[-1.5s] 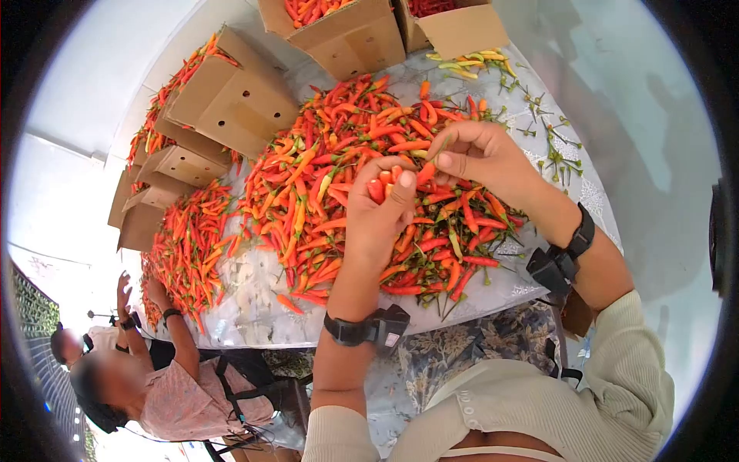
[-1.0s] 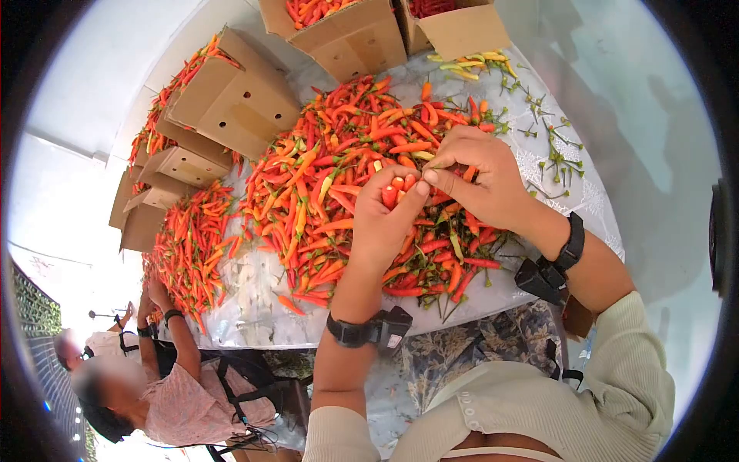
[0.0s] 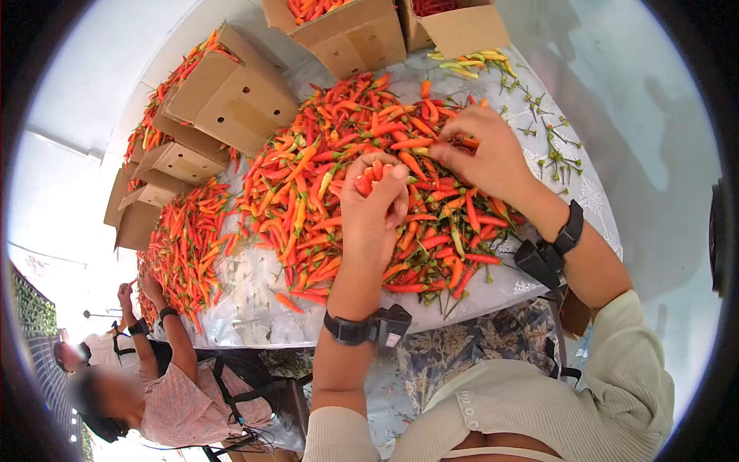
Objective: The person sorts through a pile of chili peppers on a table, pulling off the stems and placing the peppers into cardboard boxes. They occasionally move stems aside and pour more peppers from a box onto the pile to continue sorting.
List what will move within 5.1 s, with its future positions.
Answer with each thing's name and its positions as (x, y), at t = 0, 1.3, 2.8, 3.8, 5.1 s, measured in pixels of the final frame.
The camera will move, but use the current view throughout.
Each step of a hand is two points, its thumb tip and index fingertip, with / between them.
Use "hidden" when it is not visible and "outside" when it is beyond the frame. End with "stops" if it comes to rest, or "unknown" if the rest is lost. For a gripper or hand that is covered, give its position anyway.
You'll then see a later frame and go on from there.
bunch of red-orange chili peppers: (372, 177) (400, 191) (388, 184) (395, 186) (386, 179)
pale yellow chili pepper: (421, 151) (434, 175) (538, 94) (472, 88) (479, 77)
left hand: (395, 165)/(391, 163) (433, 185)/(427, 173) (425, 180)/(413, 171) (434, 186)/(417, 173) (395, 165)/(400, 166)
right hand: (445, 148)/(454, 139) (438, 157)/(448, 163) (563, 121)/(579, 109) (494, 105)/(489, 94) (453, 130)/(447, 131)

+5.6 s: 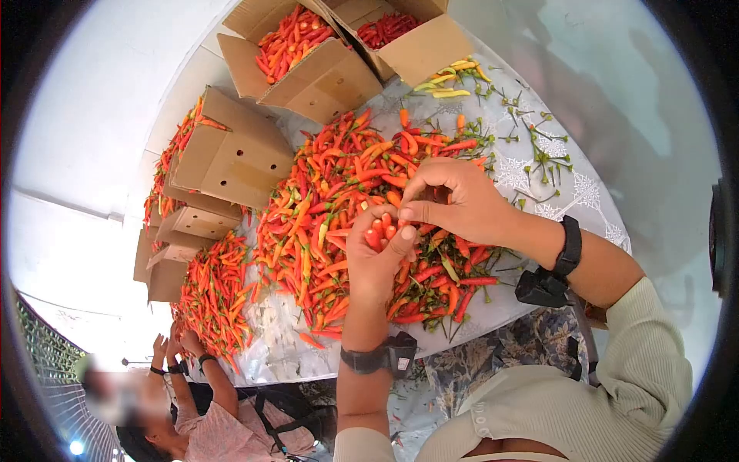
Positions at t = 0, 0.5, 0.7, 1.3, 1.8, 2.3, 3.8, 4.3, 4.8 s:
bunch of red-orange chili peppers: (379, 232) (385, 235) (369, 230) (354, 231) (355, 232) (357, 229) (374, 234) (381, 235) (349, 229)
orange chili pepper: hidden hidden hidden hidden (414, 187) (378, 208) (392, 220) (399, 222) hidden
left hand: (404, 221)/(396, 210) (409, 229)/(403, 213) (390, 219)/(385, 210) (375, 217)/(372, 216) (379, 216)/(374, 217) (381, 214)/(374, 206) (404, 223)/(394, 209) (408, 229)/(397, 210) (357, 214)/(352, 203)
right hand: (406, 211)/(415, 208) (407, 193)/(423, 213) (427, 149)/(428, 162) (421, 187)/(410, 171) (426, 201)/(410, 176) (407, 217)/(406, 207) (401, 204)/(406, 196) (400, 198)/(425, 215) (449, 113)/(459, 106)

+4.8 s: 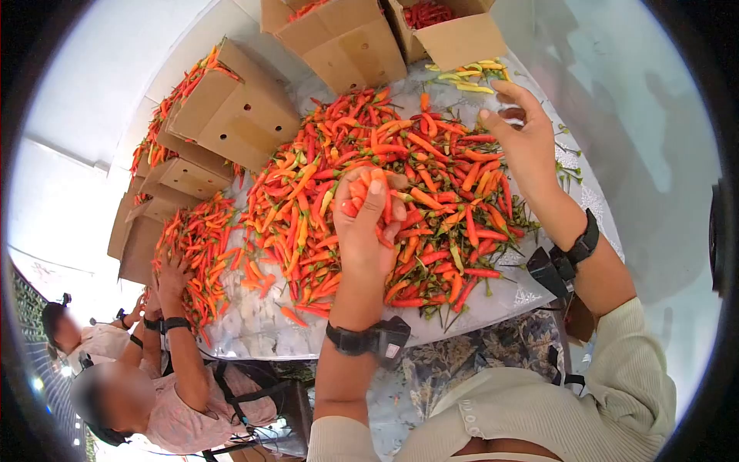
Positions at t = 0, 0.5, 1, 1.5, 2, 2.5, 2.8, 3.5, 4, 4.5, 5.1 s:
bunch of red-orange chili peppers: (366, 196) (359, 196) (377, 201) (378, 200) (239, 268) hidden hidden hidden hidden hidden hidden
orange chili pepper: hidden (420, 187) (420, 176) (404, 183) hidden hidden hidden hidden hidden hidden hidden
left hand: (379, 182)/(372, 170) (386, 184)/(371, 177) (411, 191)/(394, 180) (408, 197)/(388, 175) (324, 186)/(198, 159) unknown
right hand: (486, 102)/(495, 98) (427, 198)/(427, 183) (428, 178)/(421, 167) (434, 172)/(439, 154) (438, 188)/(443, 172) (439, 189)/(444, 173) (441, 189)/(446, 173) (440, 184)/(443, 168) (455, 153)/(451, 146) (439, 184)/(448, 178) (426, 191)/(436, 186)

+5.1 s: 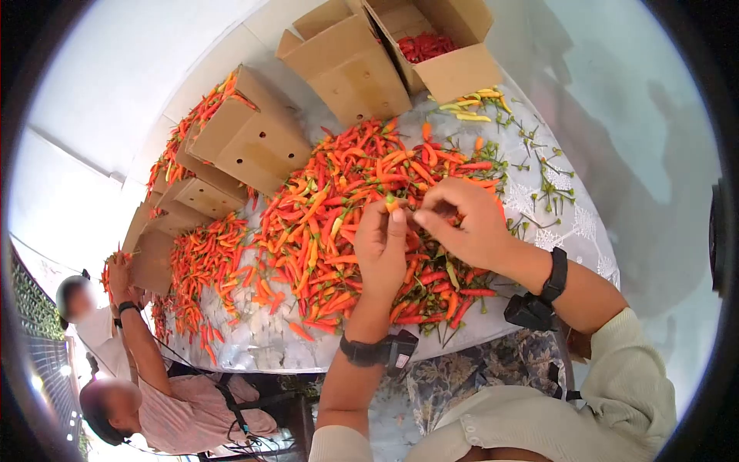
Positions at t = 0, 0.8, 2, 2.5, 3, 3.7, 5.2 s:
bunch of orange and red chili peppers: (393, 206) (424, 226) (347, 228) (388, 223) (340, 223) (396, 240) (370, 218)
orange-red chili pepper: hidden hidden (411, 206) (407, 215) (372, 227) hidden hidden
left hand: (401, 213)/(401, 198) (428, 224)/(427, 222) (362, 214)/(362, 214) (404, 214)/(397, 212) (348, 211)/(352, 207) (422, 225)/(406, 207) (382, 203)/(386, 207)
right hand: (422, 217)/(432, 212) (425, 202)/(433, 216) (421, 220)/(418, 201) (419, 226)/(423, 212) (418, 229)/(422, 217) (423, 206)/(422, 206) (434, 209)/(429, 192)

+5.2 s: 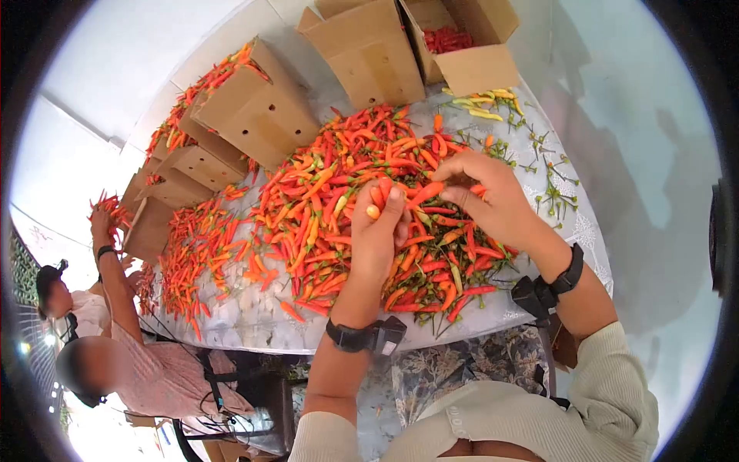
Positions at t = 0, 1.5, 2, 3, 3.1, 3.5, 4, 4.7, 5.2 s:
bunch of orange and red chili peppers: (379, 199) (375, 203) (368, 204) (382, 209) (387, 212) (388, 212) (390, 212) (383, 212) (400, 224)
left hand: (393, 185)/(396, 190) (398, 196)/(390, 186) (394, 193)/(390, 189) (407, 196)/(404, 200) (415, 199)/(411, 203) (416, 201)/(409, 206) (421, 200)/(413, 205) (410, 199)/(406, 193) (431, 214)/(430, 208)
right hand: (446, 196)/(443, 179) (457, 189)/(461, 180) (449, 182)/(452, 172) (447, 171)/(449, 156) (447, 172)/(446, 162) (462, 172)/(466, 162) (449, 175)/(454, 170) (428, 214)/(434, 209) (437, 205)/(443, 205)

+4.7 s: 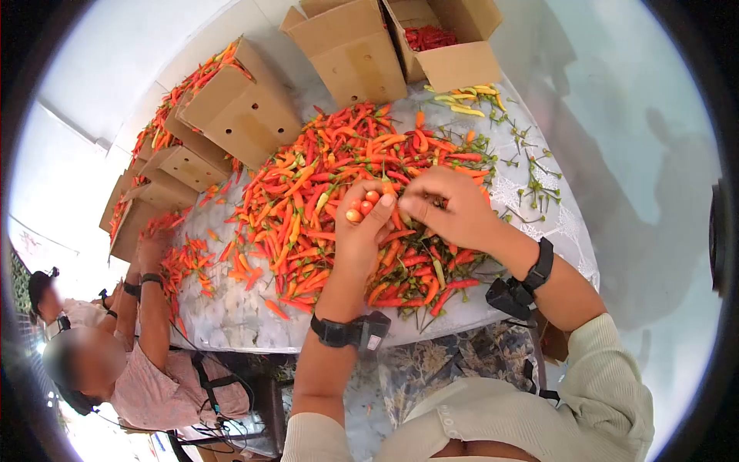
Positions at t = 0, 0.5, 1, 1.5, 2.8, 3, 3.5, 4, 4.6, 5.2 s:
bunch of orange and red chili peppers: (363, 207) (380, 219) (372, 211) (369, 207) (377, 211) (377, 210) (375, 211) (370, 208) (373, 206) (384, 213)
dark red chili pepper: hidden hidden hidden hidden (412, 193) (410, 191) (448, 127) outside hidden hidden
left hand: (389, 193)/(385, 187) (410, 208)/(409, 202) (404, 202)/(400, 200) (395, 196)/(389, 193) (406, 203)/(402, 191) (404, 200)/(399, 190) (403, 202)/(399, 197) (398, 195)/(395, 196) (401, 194)/(394, 197) (417, 210)/(402, 191)
right hand: (407, 207)/(413, 203) (416, 199)/(422, 198) (447, 152)/(454, 143) (424, 159)/(427, 153) (471, 126)/(470, 134) (482, 124)/(486, 120) (473, 128)/(477, 124) outside (457, 160)/(456, 149) (419, 195)/(422, 197)

